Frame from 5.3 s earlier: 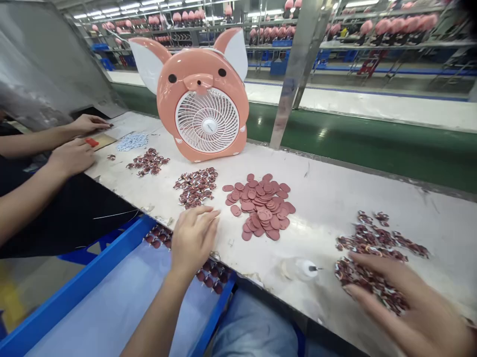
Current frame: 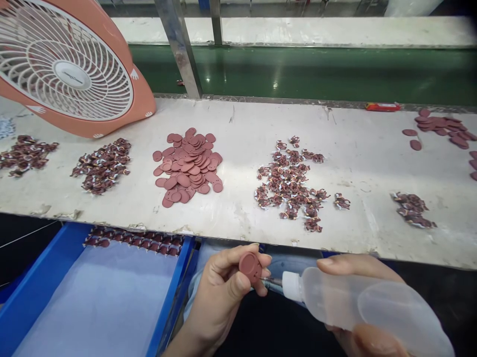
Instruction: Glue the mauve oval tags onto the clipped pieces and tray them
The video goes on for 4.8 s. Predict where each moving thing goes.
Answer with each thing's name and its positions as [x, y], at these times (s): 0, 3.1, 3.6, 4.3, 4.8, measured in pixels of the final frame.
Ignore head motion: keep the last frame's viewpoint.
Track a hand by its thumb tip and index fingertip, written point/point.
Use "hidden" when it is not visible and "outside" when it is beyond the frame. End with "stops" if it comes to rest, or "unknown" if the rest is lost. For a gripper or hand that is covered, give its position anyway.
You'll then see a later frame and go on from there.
clear plastic glue bottle: [365, 307] [235, 160] stops
mauve oval tag: [250, 268] hidden hidden [255, 284] [257, 314]
small brown and white figurine: [180, 82] [252, 75] [273, 74] hidden hidden
right hand: [370, 324]/[327, 268] [254, 82]/[259, 80] [264, 73]/[268, 74] [291, 267]/[282, 257] [283, 332]/[263, 311]

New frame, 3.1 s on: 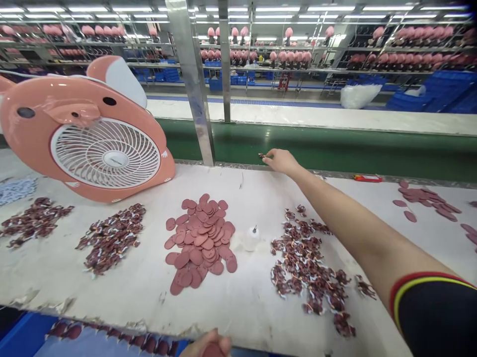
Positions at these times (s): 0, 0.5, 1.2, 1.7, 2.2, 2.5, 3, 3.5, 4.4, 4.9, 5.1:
small brown and white figurine: [262, 156] [279, 155] hidden hidden hidden hidden hidden hidden hidden hidden hidden
right hand: [264, 160]/[267, 157] [272, 154]/[274, 153] outside outside outside outside outside outside outside outside outside

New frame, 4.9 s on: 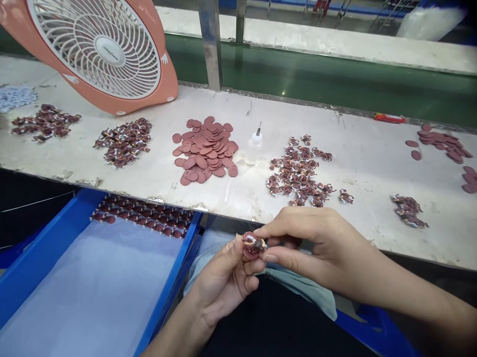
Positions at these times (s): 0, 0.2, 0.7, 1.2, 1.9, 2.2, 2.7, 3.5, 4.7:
mauve oval tag: [250, 246] [251, 247] [250, 246] [250, 239] [222, 208] [199, 203] [207, 212] [217, 211] [116, 230]
small brown and white figurine: [256, 244] [255, 244] [254, 245] [255, 238] [208, 217] [183, 212] [187, 217] [201, 215] [102, 232]
left hand: [243, 237]/[251, 247] [245, 242]/[251, 245] [245, 242]/[250, 243] [234, 226]/[256, 235] [212, 218]/[212, 225] [187, 211]/[188, 221] [195, 220]/[191, 231] [209, 217]/[202, 227] [113, 228]/[107, 229]
right hand: [265, 251]/[253, 244] [261, 251]/[253, 250] [262, 249]/[249, 251] [264, 243]/[252, 240] [224, 232]/[214, 215] [226, 227]/[213, 218] [208, 212]/[188, 203] [219, 213]/[198, 204] unknown

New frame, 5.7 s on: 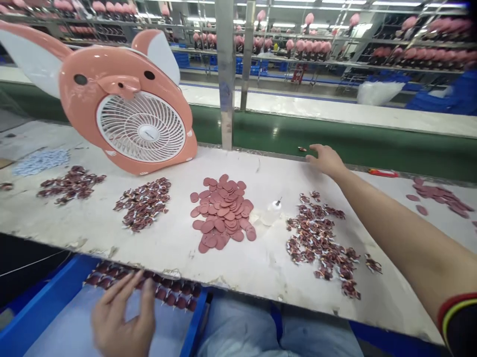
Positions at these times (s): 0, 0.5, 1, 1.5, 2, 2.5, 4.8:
clear plastic glue bottle: [272, 213] [272, 213] [272, 213] [272, 213] [323, 238] [402, 339] hidden
mauve oval tag: hidden hidden [292, 311] outside [283, 348] [296, 321] [319, 351]
small brown and white figurine: [302, 150] [326, 151] [306, 300] [305, 239] [282, 216] stops
left hand: [160, 282]/[149, 270] [207, 245]/[203, 237] [287, 311]/[274, 310] outside/[292, 356] [282, 356]/[290, 333] [289, 321]/[292, 300] outside/[317, 327]
right hand: [307, 154]/[310, 149] [320, 151]/[319, 153] [310, 319]/[297, 297] [287, 247]/[280, 232] [326, 250]/[310, 244] [387, 355]/[385, 317] unknown

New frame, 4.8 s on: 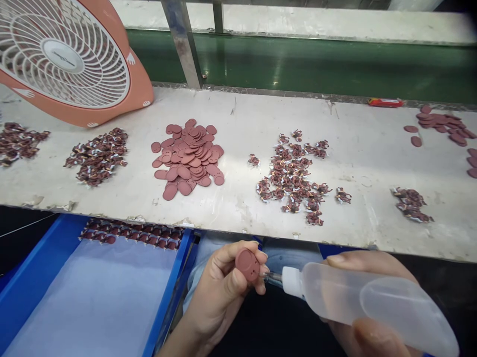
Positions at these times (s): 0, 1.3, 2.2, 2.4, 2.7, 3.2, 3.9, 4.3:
mauve oval tag: [247, 266] [242, 258] hidden hidden hidden hidden [270, 306] [269, 317]
small brown and white figurine: hidden [242, 65] [242, 65] [257, 69] [268, 80] [369, 180] hidden hidden
left hand: [242, 273]/[254, 248] [235, 265]/[246, 242] unknown

